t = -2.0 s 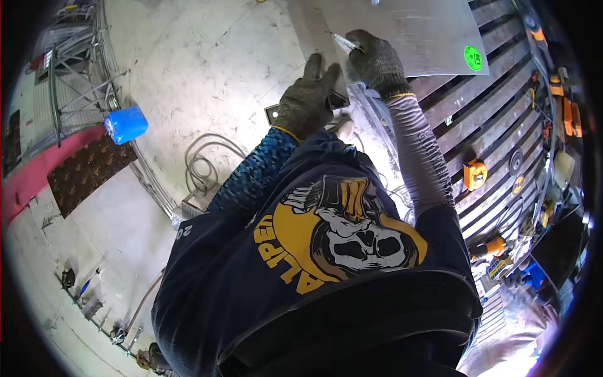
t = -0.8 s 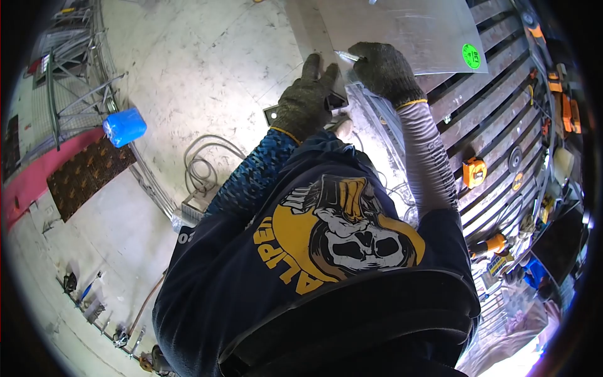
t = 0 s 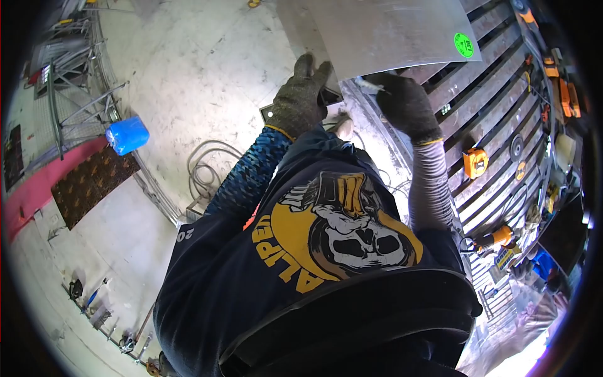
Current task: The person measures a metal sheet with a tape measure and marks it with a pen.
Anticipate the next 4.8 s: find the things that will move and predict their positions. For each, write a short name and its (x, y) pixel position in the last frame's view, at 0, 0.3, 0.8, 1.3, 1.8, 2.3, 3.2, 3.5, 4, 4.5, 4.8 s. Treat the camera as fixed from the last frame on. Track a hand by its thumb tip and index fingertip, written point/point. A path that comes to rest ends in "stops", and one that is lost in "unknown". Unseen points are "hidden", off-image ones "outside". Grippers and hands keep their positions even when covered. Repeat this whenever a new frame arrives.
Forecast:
steel try square with black handle: (309, 45) (281, 53) (413, 44) (419, 44) (412, 44) (417, 41) stops
white marker pen: (371, 86) (414, 71) (470, 115) (452, 129) (409, 91) (356, 74) (296, 93) (304, 51) outside outside outside
left hand: (321, 102)/(326, 63) (310, 108)/(293, 67) (413, 105)/(423, 71) (395, 45)/(398, 31) outside (333, 23)/(349, 21) (280, 79)/(294, 79) (295, 38)/(304, 36) outside outside outside
right hand: (383, 93)/(372, 80) (417, 95)/(413, 83) (462, 122)/(469, 113) (441, 153)/(446, 142) (400, 104)/(414, 91) (355, 84)/(364, 64) (302, 107)/(301, 93) (304, 64)/(304, 48) (314, 12)/(335, 2) outside (291, 7)/outside

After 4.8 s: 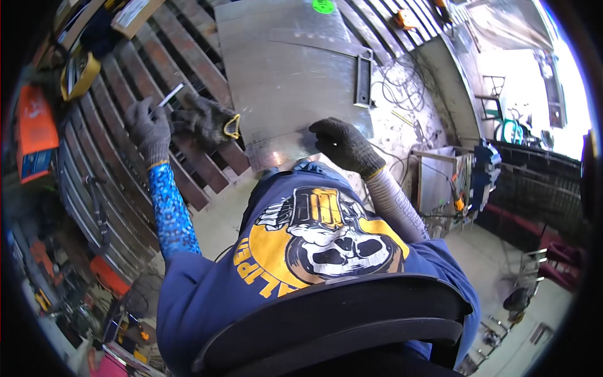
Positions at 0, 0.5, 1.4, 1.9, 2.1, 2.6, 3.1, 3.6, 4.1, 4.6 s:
gray metal sheet with green sticker: (290, 75) (290, 75) (305, 106) (293, 113) (291, 113) (303, 120) (318, 114) (338, 86) stops
steel try square with black handle: (330, 44) (331, 45) (361, 36) (324, 64) (326, 78) (335, 70) (360, 68) (387, 78) stops
left hand: (158, 106)/(151, 100) (307, 168)/(306, 164) (338, 167)/(330, 156) (279, 188)/(283, 186) (278, 194)/(280, 192) (292, 195)/(291, 195) (291, 186)/(290, 186) (302, 132)/(299, 139) (297, 129)/(294, 132) (298, 129)/(295, 133)
right hand: (323, 142)/(315, 129) (352, 84)/(374, 58) (391, 83)/(389, 77) (368, 62)/(369, 43) (366, 71)/(371, 53) (375, 73)/(376, 54) (399, 83)/(399, 71) (422, 97)/(423, 86) stops

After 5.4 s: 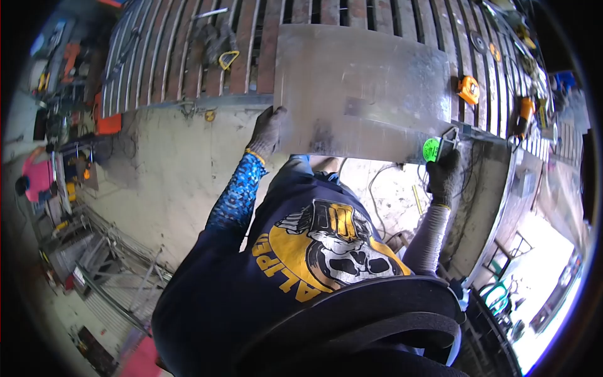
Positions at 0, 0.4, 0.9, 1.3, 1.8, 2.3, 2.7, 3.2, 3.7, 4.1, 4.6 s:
gray metal sheet with green sticker: (363, 92) (359, 92) (343, 70) (367, 92) (371, 91) stops
steel try square with black handle: (407, 120) (398, 121) (386, 89) (394, 92) (384, 82) (385, 85) (396, 72) (398, 69) (398, 70) (404, 70) (408, 68)
left hand: (283, 108)/(287, 113) (290, 105)/(293, 109) (297, 116)/(299, 114) (353, 143)/(359, 140) (353, 160)/(359, 158) (342, 159)/(351, 161) (345, 163)/(350, 166) (345, 161)/(352, 170) (340, 159)/(351, 162) (344, 158)/(352, 156) (331, 162)/(339, 163)
right hand: (429, 164)/(442, 155) (397, 165)/(411, 152) (423, 123)/(430, 111) (434, 121)/(443, 112) (420, 105)/(428, 90) (422, 109)/(430, 99) (430, 101)/(437, 98) stops

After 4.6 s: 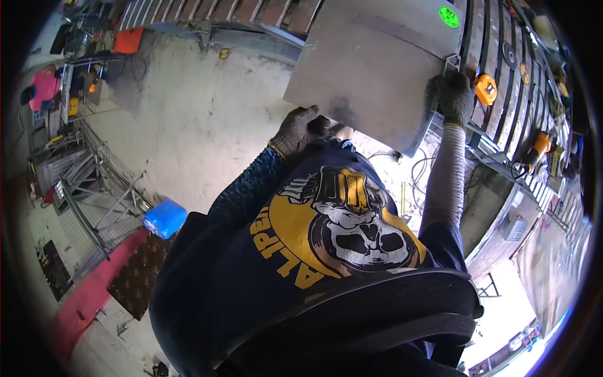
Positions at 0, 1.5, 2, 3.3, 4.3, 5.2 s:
orange tape measure: (485, 90) (485, 90) (480, 86) (322, 105) (333, 41) (332, 45)
left hand: (313, 106)/(323, 111) (312, 108)/(316, 111) (328, 132)/(331, 136) (313, 118)/(319, 114) (306, 109)/(308, 106) (305, 122)/(301, 118)
right hand: (439, 77)/(448, 83) (441, 79)/(451, 82) (480, 83)/(488, 72) (327, 113)/(307, 86) (334, 29)/(325, 22) (331, 41)/(321, 24)

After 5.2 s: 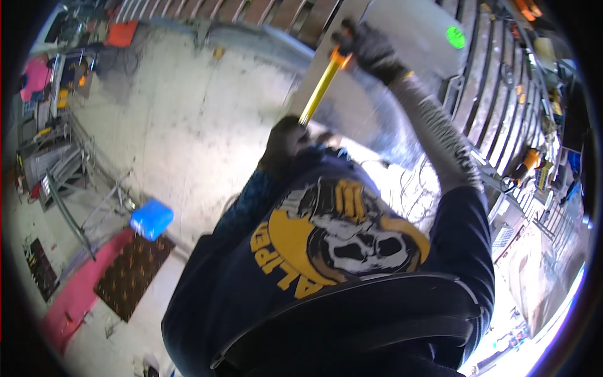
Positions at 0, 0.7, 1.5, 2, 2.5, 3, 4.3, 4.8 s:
orange tape measure: (341, 57) (375, 60) (359, 40) (364, 32) (364, 26) (367, 27) (368, 25) (365, 30)
left hand: (307, 133)/(304, 128) outside outside outside outside outside stops
right hand: (342, 53)/(333, 35) (372, 63)/(390, 37) (355, 36)/(372, 28) (356, 45)/(374, 31) (359, 44)/(374, 31) (358, 47)/(375, 33) (359, 40)/(370, 34) (362, 42)/(368, 33)

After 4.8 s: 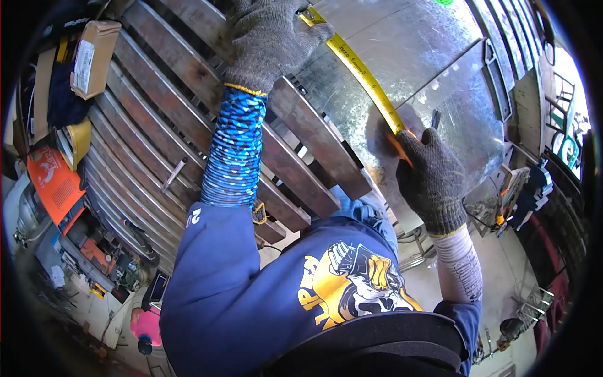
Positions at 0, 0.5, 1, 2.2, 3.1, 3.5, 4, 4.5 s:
orange tape measure: (401, 147) (403, 145) (457, 159) (506, 161) (501, 109) (495, 91) (497, 91) (498, 83)
left hand: (323, 27)/(304, 4) outside (295, 185)/(291, 173) (412, 23)/outside outside outside outside outside
right hand: (412, 162)/(401, 137) (405, 163)/(410, 150) (466, 162)/(449, 150) (506, 163)/(508, 145) (502, 110)/(502, 99) (497, 95)/(493, 83) (499, 99)/(497, 91) (500, 106)/(492, 79)

